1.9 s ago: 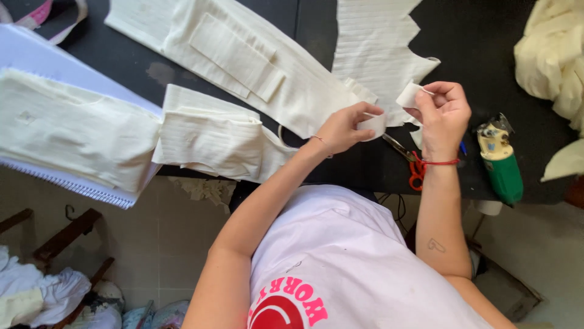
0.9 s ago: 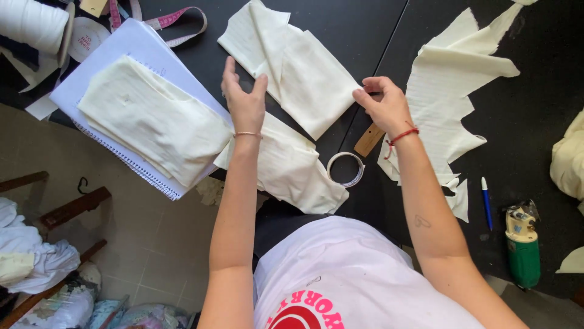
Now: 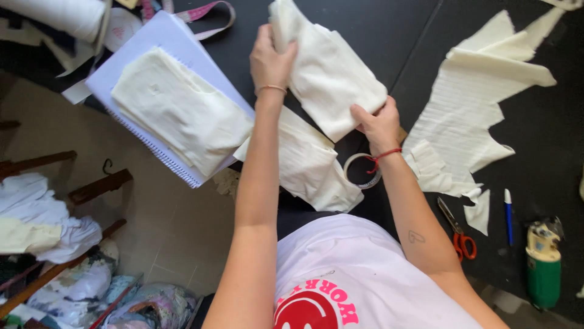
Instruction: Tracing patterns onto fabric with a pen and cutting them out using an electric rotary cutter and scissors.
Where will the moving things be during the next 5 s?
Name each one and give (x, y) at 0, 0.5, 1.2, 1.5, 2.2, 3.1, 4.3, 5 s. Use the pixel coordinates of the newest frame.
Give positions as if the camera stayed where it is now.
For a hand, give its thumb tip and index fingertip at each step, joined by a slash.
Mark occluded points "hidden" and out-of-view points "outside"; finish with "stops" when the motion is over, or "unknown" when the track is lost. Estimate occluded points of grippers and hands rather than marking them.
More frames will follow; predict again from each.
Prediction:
long cream fabric panel bundle: (327, 73) (334, 62) hidden hidden hidden hidden hidden hidden
folded cream fabric panel bundle: (297, 157) (297, 157) (297, 157) (297, 157) (295, 159) (378, 91) (381, 98) (358, 128)
small cream fabric rectangle: hidden hidden hidden hidden (429, 162) (467, 163) (469, 179) (354, 106)
left hand: (294, 42)/(279, 34) (337, 130)/(343, 109) (302, 173)/(306, 168) (313, 187)/(300, 164) (316, 177)/(313, 159) (356, 119)/(368, 114) (382, 118)/(370, 113) (367, 193)/(370, 191)
right hand: (353, 105)/(371, 97) (338, 66)/(354, 57) outside (430, 125)/(435, 113) (428, 166)/(435, 162) (462, 166)/(464, 162) (469, 178)/(475, 173) (347, 128)/(350, 111)

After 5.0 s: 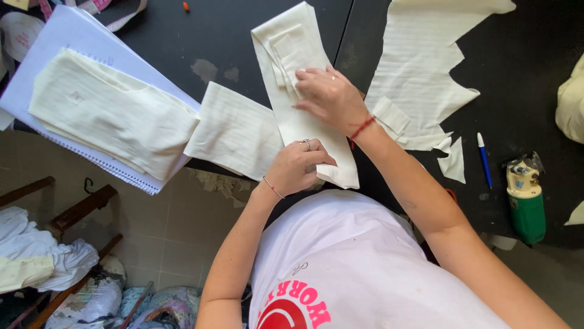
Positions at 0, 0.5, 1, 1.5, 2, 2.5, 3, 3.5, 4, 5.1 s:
folded cream fabric panel bundle: (301, 101) (301, 64) outside hidden hidden hidden hidden hidden hidden hidden
folded cream fabric panel bundle: (239, 133) (239, 133) (239, 133) (239, 133) (239, 133) (247, 143) (247, 146) (271, 147) (173, 146) (283, 146)
small cream fabric rectangle: (391, 114) (391, 114) (391, 114) (391, 114) (416, 114) (402, 133) (337, 126) (365, 126) (269, 166) hidden
left hand: (330, 168)/(332, 165) (291, 47)/(275, 35) outside (274, 113)/(268, 99) (294, 187)/(297, 178) (268, 172)/(267, 179) (279, 161)/(277, 172) (253, 140)/(258, 145) (60, 180)/(65, 145) (262, 164)/(252, 153)
right hand: (294, 103)/(294, 84) (359, 72)/(352, 69) (381, 69)/(375, 63) (423, 118)/(428, 109) (413, 122)/(424, 119) (400, 135)/(407, 131) (339, 126)/(342, 121) (367, 124)/(373, 120) (265, 162)/(261, 155) (322, 163)/(320, 159)

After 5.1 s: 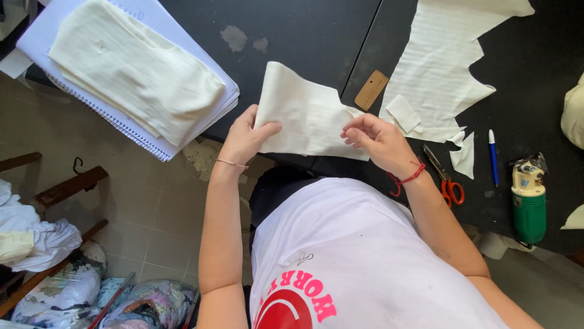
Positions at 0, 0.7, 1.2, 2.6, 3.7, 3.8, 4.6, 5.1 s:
folded cream fabric panel bundle: (306, 114) outside hidden hidden hidden hidden hidden hidden
folded cream fabric panel bundle: (135, 71) (135, 71) (135, 71) (284, 103) (296, 119) (298, 124) (289, 121) (298, 125)
small cream fabric rectangle: (403, 113) (403, 113) (403, 113) (411, 110) (345, 88) (309, 98) (279, 104) hidden
wide cream fabric strip: hidden hidden hidden hidden (299, 124) (299, 124) (292, 96) (288, 77)
left hand: (284, 128)/(273, 119) (271, 85)/(262, 65) (254, 95)/(244, 77) (303, 128)/(293, 109) (361, 183)/(361, 178) (364, 186)/(365, 181) (366, 195)/(368, 190) (335, 165)/(341, 156)
right hand: (347, 130)/(343, 129) outside outside (408, 111)/(413, 103) (349, 91)/(348, 83) (312, 101)/(310, 92) (292, 118)/(293, 111) (303, 65)/(303, 62)

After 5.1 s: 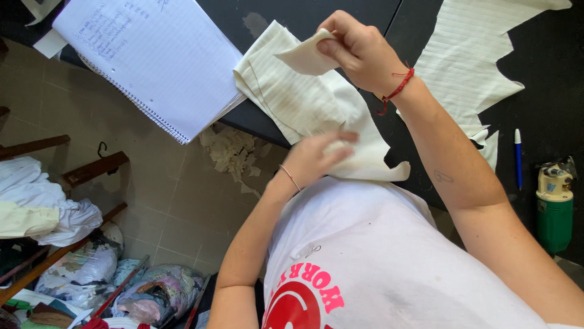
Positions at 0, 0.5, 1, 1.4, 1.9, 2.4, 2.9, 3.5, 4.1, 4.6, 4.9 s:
folded cream fabric panel bundle: (315, 108) (309, 102) (306, 98) (310, 95) (309, 102) (311, 103) (311, 106) (316, 98) (300, 78) (301, 83) (357, 24)
wide cream fabric strip: (308, 55) (364, 66) (363, 106) (355, 107) (345, 93) (335, 59) (316, 58) (322, 112) hidden hidden hidden
left hand: (350, 149)/(357, 141) (273, 80)/(258, 77) (350, 132)/(345, 131) (316, 115)/(305, 96) (255, 44)/(261, 50) (292, 91)/(268, 76) (251, 52)/(248, 48) (316, 94)/(306, 95) (257, 116)/(255, 109) (296, 75)/(283, 66) (337, 22)/(326, 14)
right hand: (324, 44)/(323, 41) (374, 50)/(373, 49) (368, 96)/(370, 91) (350, 115)/(356, 98) (346, 93)/(346, 84) (339, 62)/(332, 58) (327, 61)/(306, 56) (372, 159)/(371, 143) (263, 39)/(262, 19) (305, 74)/(315, 64) (367, 28)/(380, 8)

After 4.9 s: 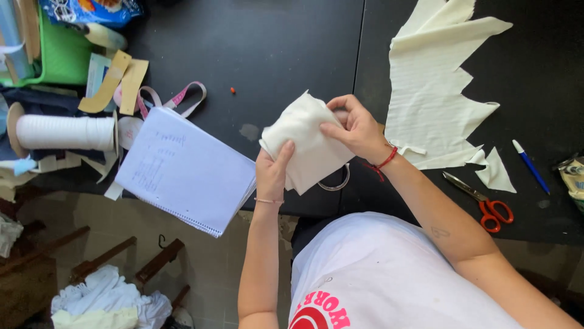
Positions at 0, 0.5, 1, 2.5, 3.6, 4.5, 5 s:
folded cream fabric panel bundle: (306, 142) outside outside outside hidden hidden hidden
brown cardboard tag: (371, 136) (371, 136) (376, 145) (160, 90) (270, 114) hidden hidden
red-handled scissors: (482, 202) (482, 202) (482, 202) (482, 202) (482, 202) (476, 204) (517, 220)
triangular cream fabric scrap: (495, 173) (495, 173) (495, 173) (495, 173) (555, 169) (457, 213) (457, 213)
large jagged cream fabric remnant: (436, 91) (436, 91) (436, 91) (436, 91) (436, 91) (422, 139) (428, 145)
thin cream fabric trimmings: (412, 151) (412, 151) hidden hidden (404, 178) (377, 190) (377, 190)
left hand: (293, 141)/(286, 133) outside (367, 136)/(368, 132) (174, 94)/(161, 89) (428, 189)/(420, 191) (431, 181)/(431, 176) (430, 190)/(427, 190)
right hand: (322, 128)/(328, 108) (450, 111)/(462, 95) (415, 139)/(419, 123) (397, 168)/(400, 151) (567, 187)/(581, 189) (490, 230)/(496, 210) (530, 251)/(525, 232)

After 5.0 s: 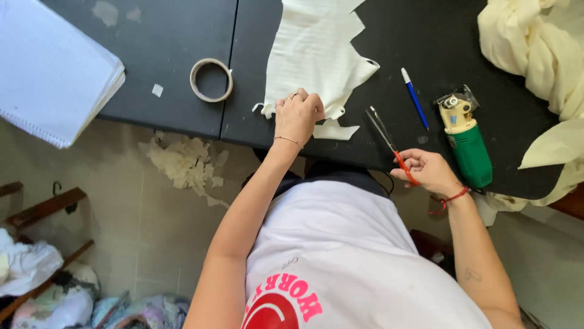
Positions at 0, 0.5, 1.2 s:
red-handled scissors: (394, 151) (399, 144) (351, 150)
large jagged cream fabric remnant: (315, 55) (317, 70) (317, 70)
left hand: (320, 115)/(314, 111) (337, 151)/(329, 145) (281, 121)/(260, 122)
right hand: (395, 175)/(396, 159) (409, 166)/(401, 156) (361, 170)/(355, 164)

